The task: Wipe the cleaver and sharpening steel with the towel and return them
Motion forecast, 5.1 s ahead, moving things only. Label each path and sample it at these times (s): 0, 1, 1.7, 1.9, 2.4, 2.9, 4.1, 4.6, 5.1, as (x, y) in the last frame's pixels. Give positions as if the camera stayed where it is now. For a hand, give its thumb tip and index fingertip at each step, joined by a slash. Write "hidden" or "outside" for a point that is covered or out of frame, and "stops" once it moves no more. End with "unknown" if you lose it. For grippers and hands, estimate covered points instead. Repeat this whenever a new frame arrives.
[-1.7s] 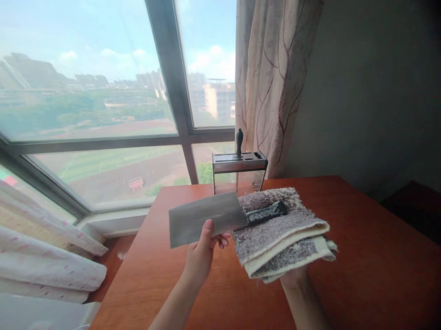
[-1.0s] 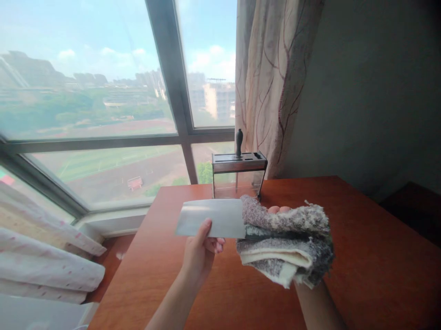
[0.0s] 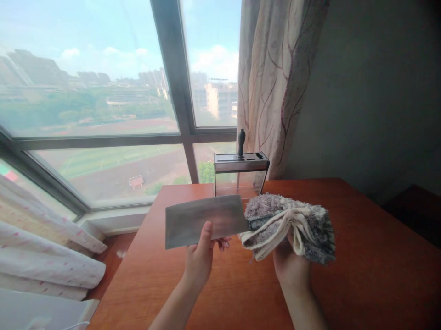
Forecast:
steel cleaver with dark handle: (220, 218) (226, 220) (216, 216) (217, 217) (215, 216) (211, 209) (243, 207) (246, 204) (243, 225)
folded gray towel: (288, 227) (275, 239) (263, 238) (260, 229) (259, 225) hidden (268, 219) (262, 217) (266, 221)
left hand: (211, 223)/(221, 239) (214, 221)/(224, 245) (209, 218)/(213, 237) (211, 219)/(217, 237) (208, 217)/(218, 231) (204, 215)/(210, 220) (217, 226)/(218, 224) (232, 231)/(234, 229) (232, 238)/(232, 213)
right hand: (288, 229)/(289, 218) (291, 234)/(279, 221) (270, 244)/(262, 219) (266, 236)/(251, 214) (266, 229)/(251, 217) unknown

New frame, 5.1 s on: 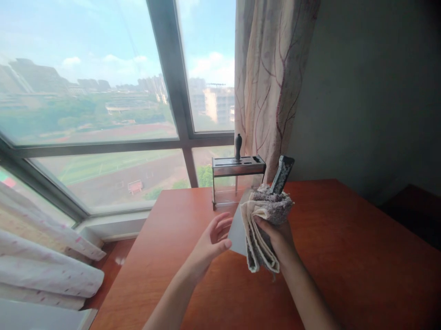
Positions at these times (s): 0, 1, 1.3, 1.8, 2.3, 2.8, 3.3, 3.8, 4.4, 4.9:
steel cleaver with dark handle: (240, 227) (232, 237) (251, 187) (244, 189) (250, 183) (233, 179) (219, 125) (220, 129) (224, 122) (220, 121)
folded gray towel: (263, 223) (253, 226) (246, 226) (245, 230) (248, 222) (243, 235) (245, 243) (253, 244) stops
left hand: (230, 240)/(230, 216) (226, 174)/(228, 166) (268, 164)/(259, 164) (261, 152)/(253, 158) (263, 153)/(257, 159) (236, 120)/(233, 132) (193, 49)/(194, 55) (233, 49)/(234, 83) (221, 52)/(230, 66) (205, 50)/(211, 59)
right hand: (256, 215)/(257, 205) (247, 218)/(247, 208) (239, 220)/(240, 209) (239, 223)/(238, 212) (241, 209)/(242, 203) (238, 229)/(240, 225) (241, 236)/(241, 228) (250, 234)/(248, 224) stops

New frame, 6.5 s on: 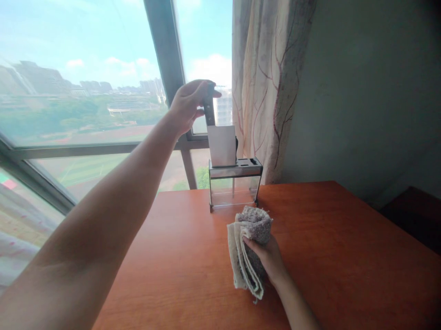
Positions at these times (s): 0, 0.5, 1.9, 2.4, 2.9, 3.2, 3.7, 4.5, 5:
steel cleaver with dark handle: (220, 139) (221, 176) (221, 185) stops
folded gray towel: (249, 247) (248, 247) (267, 246) (240, 246) (247, 232) (228, 229) (224, 230) (231, 240) (230, 239)
black-handled sharpening steel: (236, 149) (236, 149) (236, 149) (236, 149) (236, 149) (236, 149) (236, 149) (227, 159) (234, 115)
left hand: (212, 82)/(216, 88) (226, 132)/(227, 133) (240, 242)/(242, 232) (215, 225)/(219, 221) (225, 236)/(230, 231) (208, 224)/(217, 217) (215, 230)/(217, 224) (220, 233)/(225, 230) (221, 234)/(225, 231)

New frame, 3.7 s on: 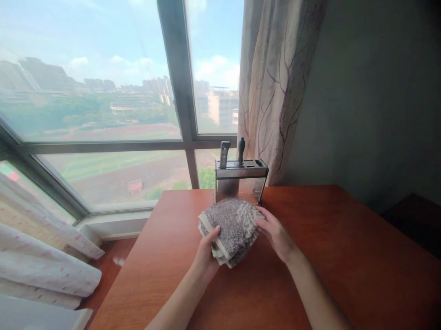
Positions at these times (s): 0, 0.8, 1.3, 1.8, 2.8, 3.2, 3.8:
folded gray towel: (231, 229) (237, 239) (237, 239) (235, 237) (231, 234) (223, 231) (221, 233)
black-handled sharpening steel: (240, 159) (238, 159) (247, 116) (249, 171) (242, 237) (241, 239) (234, 236)
left hand: (222, 229)/(223, 223) (227, 232)/(231, 229) (228, 233)/(231, 230) (224, 231)/(230, 229) (222, 232)/(229, 227) (214, 230)/(221, 223) (211, 233)/(219, 225)
right hand: (256, 217)/(252, 208) (238, 147)/(239, 144) (243, 83)/(250, 83) (273, 138)/(280, 131) (268, 257)/(263, 264) (264, 256)/(259, 263) (254, 255)/(249, 255)

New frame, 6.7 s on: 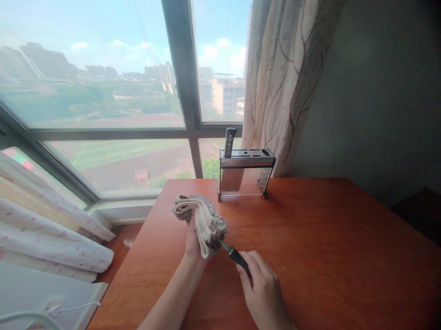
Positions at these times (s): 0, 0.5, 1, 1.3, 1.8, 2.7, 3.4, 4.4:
folded gray towel: hidden (212, 227) (201, 221) (197, 222) (188, 218) (200, 219) (208, 218) (211, 218)
black-handled sharpening steel: (225, 246) (228, 251) (223, 244) (221, 244) (224, 243) (261, 236) (244, 245) (233, 256)
right hand: (242, 267)/(235, 258) (237, 258)/(233, 279) (244, 267)/(238, 254) (244, 263)/(242, 279) (253, 268)/(248, 261) (311, 247)/(296, 247) (273, 270)/(259, 268) (258, 284)/(251, 282)

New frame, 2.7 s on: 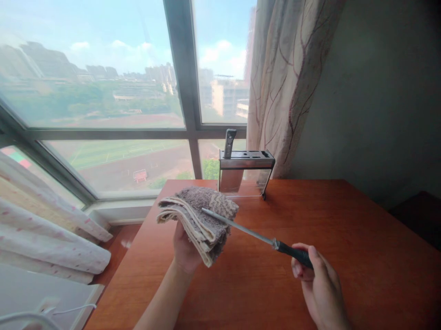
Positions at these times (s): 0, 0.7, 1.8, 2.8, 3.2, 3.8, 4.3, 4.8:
folded gray towel: (200, 220) (208, 219) (211, 219) (218, 223) (221, 225) (227, 226) (213, 218) (217, 221)
black-handled sharpening steel: (260, 237) (243, 247) (232, 257) (240, 254) (250, 232) (238, 235) (237, 244) (233, 237)
left hand: (185, 215)/(199, 201) (198, 214)/(206, 205) (192, 215)/(204, 206) unknown
right hand: (310, 249)/(295, 249) (272, 272)/(259, 270) (257, 286)/(251, 284) (267, 275)/(261, 284) (262, 260)/(257, 261) (252, 257)/(248, 270) (256, 266)/(250, 276) (250, 258)/(247, 270)

